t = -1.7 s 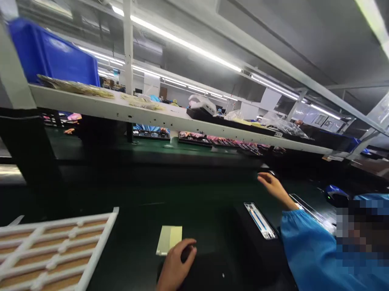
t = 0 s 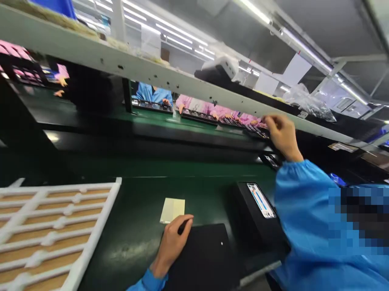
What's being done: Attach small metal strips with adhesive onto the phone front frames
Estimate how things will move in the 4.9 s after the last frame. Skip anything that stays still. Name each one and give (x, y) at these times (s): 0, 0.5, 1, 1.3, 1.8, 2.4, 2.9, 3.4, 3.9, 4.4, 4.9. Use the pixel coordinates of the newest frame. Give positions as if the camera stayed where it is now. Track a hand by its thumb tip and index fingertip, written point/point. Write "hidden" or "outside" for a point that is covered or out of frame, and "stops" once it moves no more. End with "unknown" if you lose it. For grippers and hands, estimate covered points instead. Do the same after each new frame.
phone front frame with blue strips: (261, 200) (262, 199) (267, 194) (213, 229) (185, 272) (169, 265) (160, 205) (161, 205) (159, 201) (157, 203) (187, 239)
black plastic tray: (261, 212) (261, 212) (261, 212) (261, 212) (262, 213) (178, 172) stops
left hand: (191, 221)/(194, 218) (194, 223)/(196, 221) (204, 236)/(204, 231) (220, 242)/(203, 219) (183, 262)/(186, 263) (164, 252)/(166, 253) (160, 200)/(163, 195) (160, 199)/(162, 196) (158, 196)/(159, 194) (155, 197)/(157, 195) (183, 239)/(187, 234)
right hand: (266, 121)/(261, 120) (271, 207)/(273, 202) (270, 206)/(267, 205) (229, 259)/(229, 239) (251, 215)/(255, 211) (177, 206)/(176, 209) (172, 223)/(170, 225) (188, 211)/(189, 213) (178, 214)/(179, 215) (177, 210)/(177, 211) (205, 205)/(203, 204)

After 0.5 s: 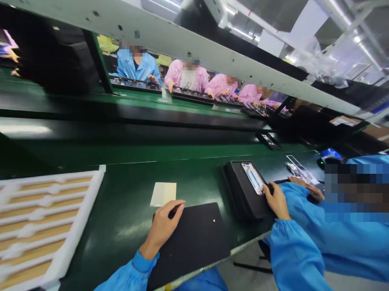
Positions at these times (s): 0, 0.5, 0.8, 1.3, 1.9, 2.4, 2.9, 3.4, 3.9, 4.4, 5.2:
phone front frame with blue strips: (254, 178) (259, 173) (199, 212) (172, 251) (155, 247) (145, 190) (147, 190) (144, 186) (142, 189) (173, 222) (187, 227)
black plastic tray: (252, 189) (252, 189) (252, 189) (253, 192) (160, 156) stops
left hand: (183, 206)/(185, 203) (192, 217)/(193, 212) (206, 224)/(191, 202) (169, 243)/(174, 243) (148, 236)/(153, 236) (146, 185)/(150, 180) (146, 184)/(150, 181) (143, 182)/(145, 180) (140, 183)/(142, 181) (168, 223)/(174, 217) (180, 235)/(183, 232)
right hand: (264, 184)/(266, 180) (263, 184)/(259, 183) (216, 238)/(214, 222) (242, 194)/(246, 190) (166, 190)/(164, 192) (162, 206)/(161, 208) (176, 195)/(177, 196) (166, 198)/(167, 198) (164, 194)/(164, 195) (192, 189)/(190, 187) (194, 226)/(195, 225)

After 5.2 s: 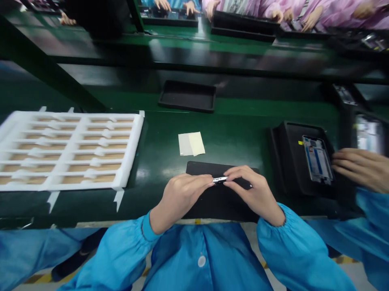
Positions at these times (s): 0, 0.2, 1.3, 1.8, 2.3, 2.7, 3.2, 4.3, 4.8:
phone front frame with blue strips: (218, 180) (219, 184) (209, 185) (174, 154) (175, 154) (184, 160) (216, 190) (212, 198) (210, 201)
left hand: (210, 185)/(213, 183) (214, 187)/(215, 185) (202, 179)/(208, 177) (171, 145)/(173, 141) (174, 144)/(176, 142) (181, 147)/(181, 145) (206, 194)/(215, 187) (199, 202)/(206, 198) (198, 204)/(205, 201)
right hand: (227, 181)/(228, 181) (229, 185)/(230, 186) (213, 155)/(210, 156) (181, 155)/(179, 157) (187, 150)/(186, 152) (235, 154)/(245, 151) (221, 189)/(226, 187) (214, 198)/(211, 199) (212, 213)/(208, 200)

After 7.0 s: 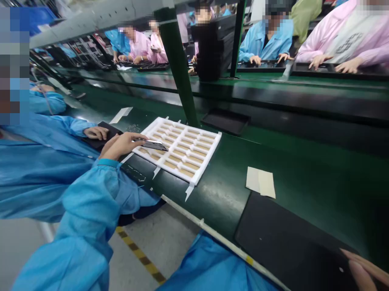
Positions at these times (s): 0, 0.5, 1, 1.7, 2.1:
left hand: (149, 143)/(148, 139) (143, 138)/(146, 139) (184, 144)/(191, 145) (127, 134)/(135, 130) (135, 135)/(138, 133)

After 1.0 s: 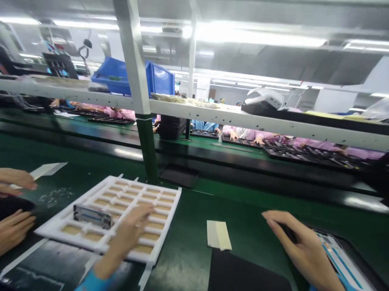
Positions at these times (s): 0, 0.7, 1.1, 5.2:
left hand: (150, 213)/(157, 212) (71, 212)/(88, 206) (80, 211)/(88, 209) (133, 267)/(143, 255)
right hand: (269, 224)/(265, 220) (159, 97)/(162, 95) (161, 100)/(163, 100) unknown

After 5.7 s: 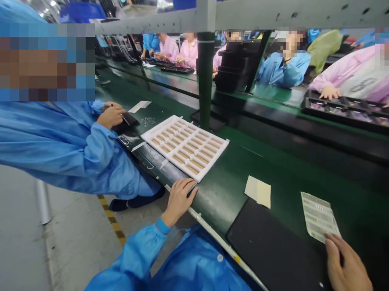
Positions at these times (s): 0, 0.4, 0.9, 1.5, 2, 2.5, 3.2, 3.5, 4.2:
pale yellow adhesive sheet: (258, 192) (258, 192) (258, 192) (258, 192) (254, 184) (263, 179) (258, 177) (260, 177) (249, 174)
sheet of small metal strips: (320, 217) (320, 217) (322, 215) (328, 217) stops
black work mat: (280, 251) (280, 251) (280, 251) (289, 240) (267, 229) stops
left hand: (195, 189)/(197, 183) (191, 187)/(194, 182) (235, 213)/(239, 208) (249, 242)/(263, 228) (257, 198)/(253, 190) (240, 168)/(248, 170) (242, 172)/(246, 170) (240, 172)/(245, 172) (248, 170)/(248, 167)
right hand: (328, 245)/(323, 237) (326, 243)/(322, 233) (330, 239)/(326, 230) (324, 239)/(323, 230) (296, 237)/(294, 225) (254, 179)/(250, 179) (247, 176)/(246, 174) (249, 176)/(247, 175) (282, 230)/(277, 229)

